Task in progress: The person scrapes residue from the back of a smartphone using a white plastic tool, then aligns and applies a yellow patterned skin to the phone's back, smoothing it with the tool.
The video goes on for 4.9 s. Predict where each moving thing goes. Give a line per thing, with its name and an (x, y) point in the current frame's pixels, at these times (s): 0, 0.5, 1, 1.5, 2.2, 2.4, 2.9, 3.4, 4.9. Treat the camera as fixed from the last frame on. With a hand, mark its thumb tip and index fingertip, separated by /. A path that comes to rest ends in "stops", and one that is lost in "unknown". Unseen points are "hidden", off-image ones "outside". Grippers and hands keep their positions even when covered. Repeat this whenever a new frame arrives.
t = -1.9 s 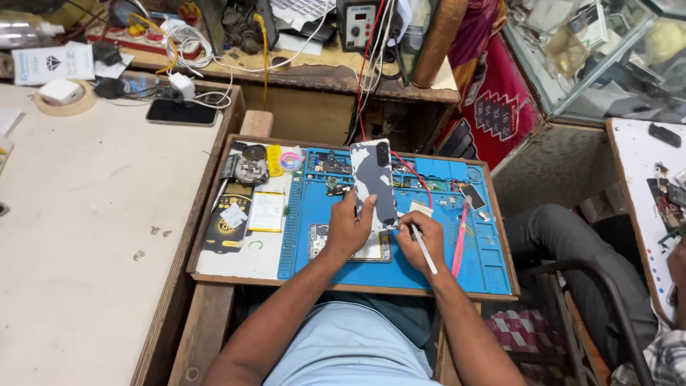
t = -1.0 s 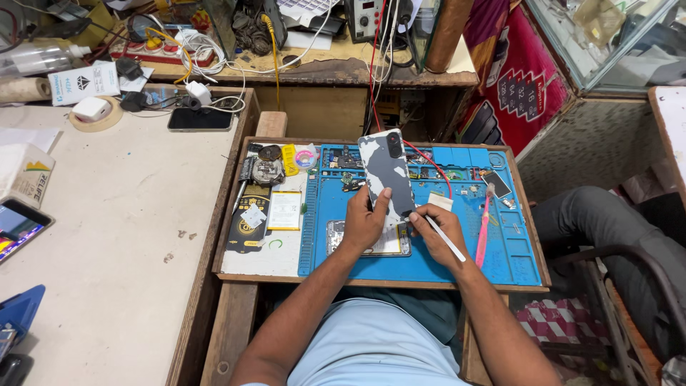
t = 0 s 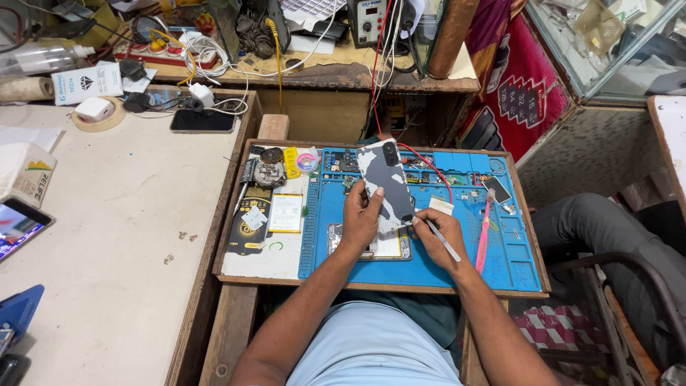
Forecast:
dark gray phone back panel with peeling white skin: (386, 183) (392, 185) (393, 186) (406, 180) (412, 173) (422, 181) (426, 184) (417, 199) (414, 194)
thin silvery-white tweezers: (443, 239) (441, 239) (435, 240) (451, 238) (453, 235) (448, 243) (458, 236) (432, 252) (446, 243)
left hand: (381, 189)/(384, 185) (391, 192)/(389, 193) (391, 197)/(386, 194) (402, 192)/(395, 191) (402, 201)/(398, 192) (397, 198)/(397, 201) (395, 201)/(396, 197) (388, 194)/(390, 201) (390, 204)/(390, 196)
right hand: (414, 219)/(411, 222) (412, 222)/(412, 225) (412, 223)/(409, 224) (417, 219)/(418, 223) (417, 220)/(417, 226) (411, 229)/(410, 231) (418, 216)/(418, 222) (400, 231)/(399, 237) (410, 223)/(404, 224)

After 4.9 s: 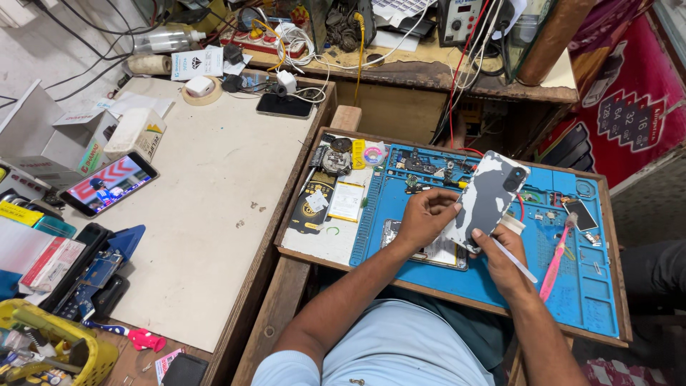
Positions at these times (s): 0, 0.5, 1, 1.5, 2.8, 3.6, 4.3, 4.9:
thin silvery-white tweezers: (513, 259) (503, 265) (513, 259) (503, 265) (504, 271) (513, 262) (512, 264) (502, 269)
right hand: (476, 231)/(468, 231) (470, 234)/(462, 232) (483, 226)/(477, 226) (482, 229)/(493, 237) (480, 233)/(483, 227) (481, 231)/(481, 227) (482, 231)/(484, 225) (475, 236)/(478, 230)

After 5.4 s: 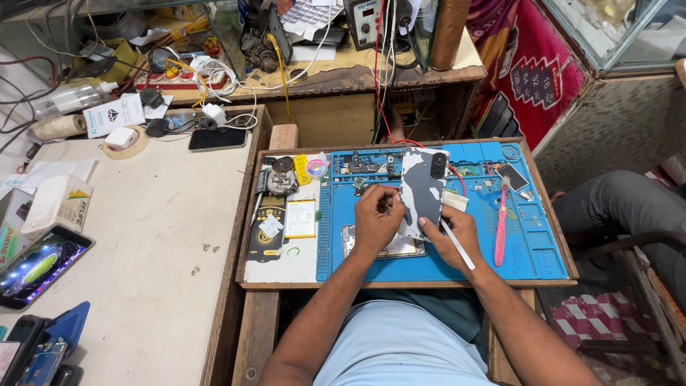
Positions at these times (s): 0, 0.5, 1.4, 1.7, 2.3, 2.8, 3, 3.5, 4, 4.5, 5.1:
thin silvery-white tweezers: (457, 243) (461, 241) (459, 242) (456, 247) (447, 254) (448, 256) (456, 250) (458, 245) (465, 241) (470, 238) (470, 238)

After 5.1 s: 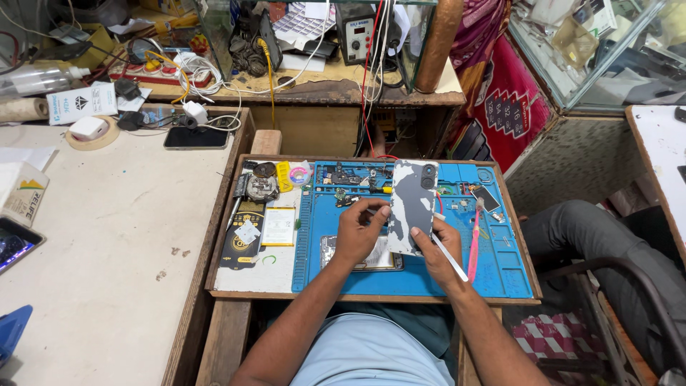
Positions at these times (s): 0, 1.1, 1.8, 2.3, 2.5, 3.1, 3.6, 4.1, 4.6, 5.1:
dark gray phone back panel with peeling white skin: (412, 208) (404, 214) (408, 215) (405, 215) (405, 215) (403, 219) (410, 216) stops
thin silvery-white tweezers: (449, 256) (427, 269) (432, 269) (431, 269) (434, 267) (433, 270) (440, 266) (444, 262) (436, 262) (444, 258)
left hand: (386, 209)/(387, 207) (383, 214)/(382, 214) (386, 215)/(385, 215) (384, 216)/(381, 218) (383, 216)/(382, 216) (379, 216)/(379, 218) (380, 205)/(378, 211) (390, 213)/(392, 211) stops
right hand: (413, 230)/(408, 223) (400, 240)/(399, 230) (403, 239)/(403, 232) (401, 241)/(401, 235) (404, 239)/(403, 235) (406, 243)/(405, 239) (408, 238)/(407, 234) (410, 237)/(405, 232) (405, 237)/(399, 236) (409, 234)/(401, 229)

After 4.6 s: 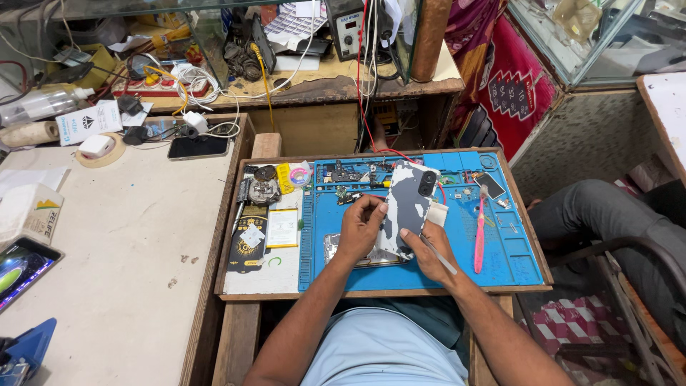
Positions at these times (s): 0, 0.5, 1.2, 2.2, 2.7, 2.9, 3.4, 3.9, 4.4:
dark gray phone back panel with peeling white skin: (407, 208) (407, 206) (405, 204) (398, 195) (389, 198) (395, 197) (397, 193) (403, 197) (405, 197)
thin silvery-white tweezers: (437, 253) (445, 249) (448, 246) (456, 244) (448, 239) (449, 237) (457, 242) (449, 241) (445, 243)
left hand: (387, 205)/(385, 212) (388, 207)/(388, 210) (387, 213)/(389, 208) (398, 223)/(385, 193) (390, 221)/(367, 190) (396, 224)/(375, 189) (398, 230)/(378, 191) (397, 225)/(385, 196) (400, 228)/(387, 196)
right hand: (405, 231)/(399, 230) (409, 227)/(401, 223) (411, 224)/(402, 219) (422, 217)/(420, 222) (423, 229)/(420, 231) (424, 231)/(426, 233) (426, 223)/(423, 231) (423, 231)/(421, 236) (424, 233)/(419, 236)

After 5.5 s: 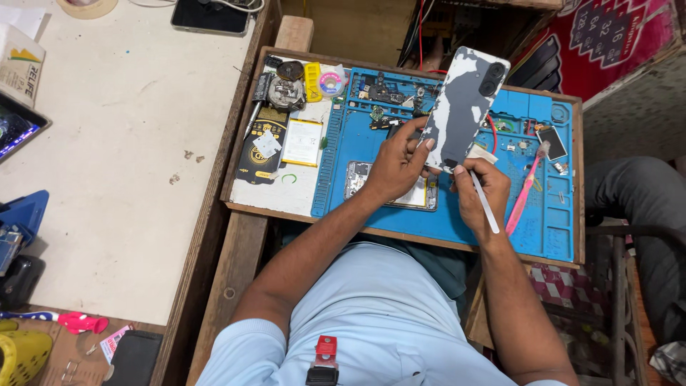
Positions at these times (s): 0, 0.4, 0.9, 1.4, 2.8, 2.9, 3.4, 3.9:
dark gray phone back panel with peeling white skin: (462, 109) (461, 109) (445, 117) (422, 128) (408, 123) (406, 120) (421, 125) (413, 125)
thin silvery-white tweezers: (483, 200) (483, 201) (479, 201) (496, 193) (479, 136) (483, 134) (469, 148) (451, 163)
left hand: (432, 143)/(434, 122) (431, 142)/(433, 123) (430, 142)/(425, 123) (410, 132)/(402, 112) (413, 136)/(415, 120) (415, 135)/(416, 121) (425, 143)/(437, 131) (402, 125)/(436, 120)
right hand: (458, 166)/(454, 167) (456, 166)/(454, 167) (454, 171)/(450, 176) (468, 164)/(464, 153) (446, 166)/(481, 132) (454, 164)/(518, 129) (463, 170)/(459, 162) (458, 173)/(452, 161)

